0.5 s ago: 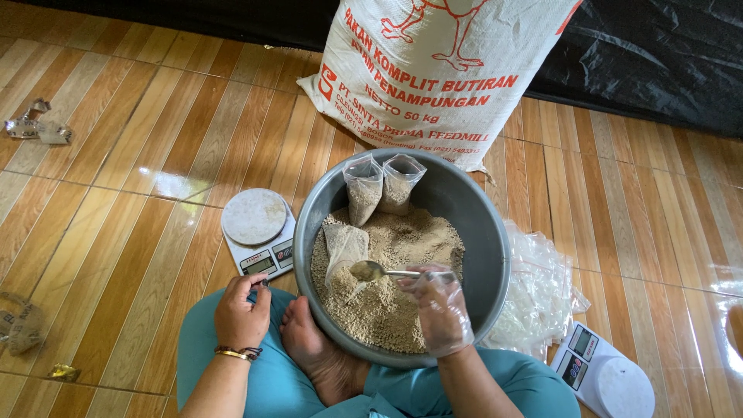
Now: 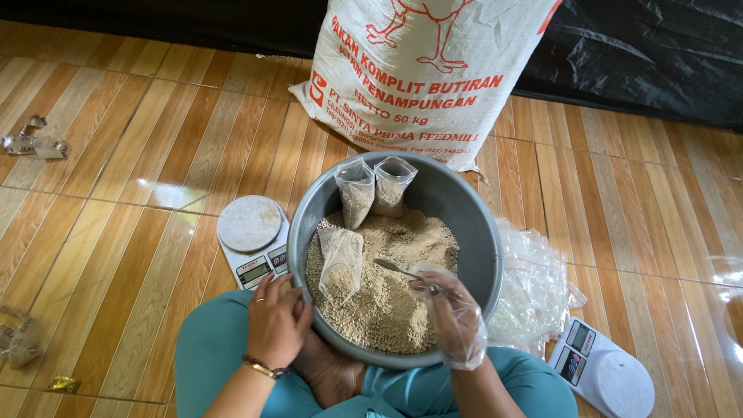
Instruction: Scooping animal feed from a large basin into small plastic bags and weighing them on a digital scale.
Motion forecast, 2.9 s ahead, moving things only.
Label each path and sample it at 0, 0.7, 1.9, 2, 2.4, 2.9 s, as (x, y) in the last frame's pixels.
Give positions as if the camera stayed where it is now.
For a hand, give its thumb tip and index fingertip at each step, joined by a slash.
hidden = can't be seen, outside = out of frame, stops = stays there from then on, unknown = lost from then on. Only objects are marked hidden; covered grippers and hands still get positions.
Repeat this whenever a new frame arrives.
metal spoon: (405, 273) (416, 279) (420, 279) (417, 287) (422, 289) (394, 301)
left hand: (309, 302)/(303, 293) (326, 285)/(322, 287) (324, 292)/(321, 300) (324, 297)/(322, 303) (299, 298)/(301, 290) (246, 284)/(249, 274)
right hand: (430, 294)/(422, 283) (429, 289)/(424, 277) (434, 278)/(428, 274) (436, 277)/(427, 277) (448, 269)/(440, 270) (424, 280)/(418, 281)

